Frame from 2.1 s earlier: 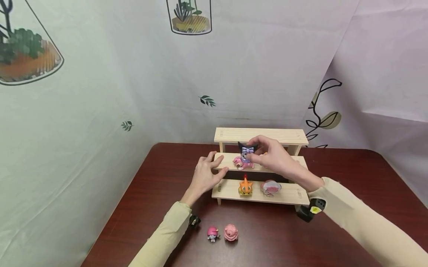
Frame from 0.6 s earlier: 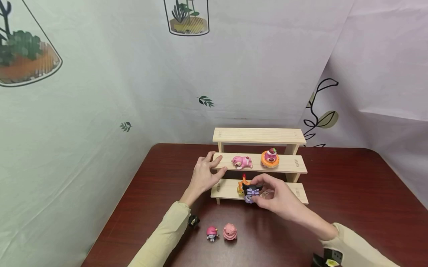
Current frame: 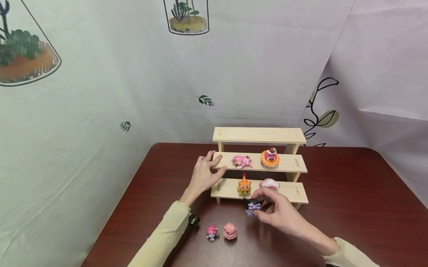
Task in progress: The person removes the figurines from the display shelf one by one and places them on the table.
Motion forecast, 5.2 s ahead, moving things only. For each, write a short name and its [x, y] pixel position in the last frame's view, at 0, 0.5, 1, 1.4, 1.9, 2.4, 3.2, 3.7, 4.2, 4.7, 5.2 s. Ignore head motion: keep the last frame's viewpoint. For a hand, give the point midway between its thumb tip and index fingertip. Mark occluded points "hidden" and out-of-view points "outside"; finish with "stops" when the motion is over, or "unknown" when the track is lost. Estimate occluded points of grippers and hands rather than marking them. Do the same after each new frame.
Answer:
black figurine with purple bow: [253, 207] [253, 216] [252, 224] [251, 228] [249, 231] stops
right hand: [251, 210] [251, 220] [250, 228] [249, 232] [247, 236] [246, 236] [247, 238] [250, 235] [275, 183] [276, 159] [270, 157]

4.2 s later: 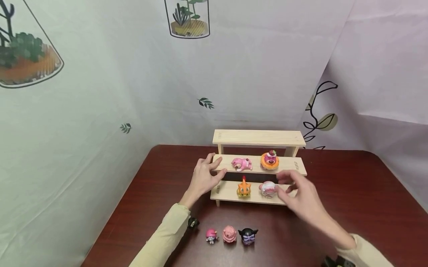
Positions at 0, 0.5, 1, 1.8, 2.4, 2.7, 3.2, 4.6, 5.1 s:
magenta bear figurine on round orange base: [270, 161] [270, 161] [270, 160] [270, 161] [271, 161] [272, 163] [273, 167] [278, 187] [279, 196]
right hand: [275, 186] [275, 161] [270, 160] [270, 160] [271, 160] [272, 162] [272, 166] [278, 188] [279, 198]

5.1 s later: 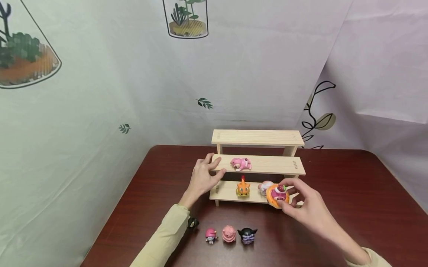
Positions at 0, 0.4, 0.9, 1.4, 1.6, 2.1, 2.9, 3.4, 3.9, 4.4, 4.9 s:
magenta bear figurine on round orange base: [278, 196] [278, 204] [278, 213] [278, 218] [277, 220] [276, 226] [273, 232] stops
right hand: [277, 197] [278, 206] [278, 217] [278, 222] [278, 224] [276, 230] [273, 237] [273, 238] [272, 237] [273, 235] [282, 211]

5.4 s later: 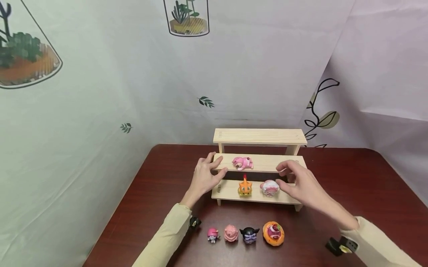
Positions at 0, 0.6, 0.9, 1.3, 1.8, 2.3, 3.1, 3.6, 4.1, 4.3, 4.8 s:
pink lying bear figurine: [243, 163] [243, 163] [243, 163] [243, 163] [243, 163] [243, 163] [243, 164] [249, 164] [261, 168] [265, 170] [279, 178]
right hand: [276, 179] [261, 167] [257, 164] [252, 163] [247, 163] [244, 166] [245, 166] [251, 167] [263, 170] [267, 173] [282, 182]

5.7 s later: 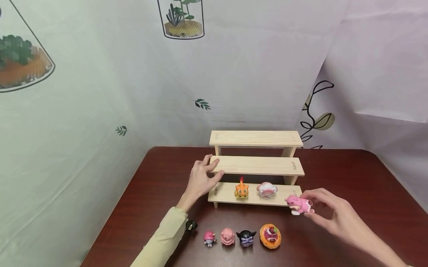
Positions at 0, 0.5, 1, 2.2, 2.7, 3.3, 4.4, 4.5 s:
pink lying bear figurine: [299, 205] [301, 215] [301, 222] [297, 232] stops
right hand: [304, 209] [305, 219] [305, 228] [301, 237] [299, 238] [300, 241] [281, 198] [278, 196]

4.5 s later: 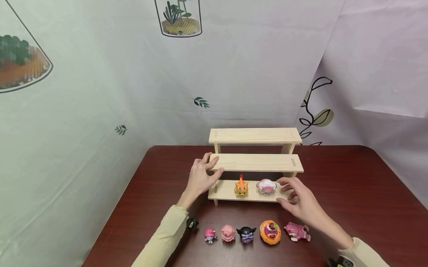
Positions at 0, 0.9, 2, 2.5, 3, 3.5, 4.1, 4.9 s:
white and pink figurine: [267, 186] [266, 187] [272, 189] [283, 195] [297, 203] [308, 209] [321, 218] [324, 225]
right hand: [277, 193] [265, 188] [269, 191] [280, 196] [294, 205] [306, 212] [321, 221] [323, 229]

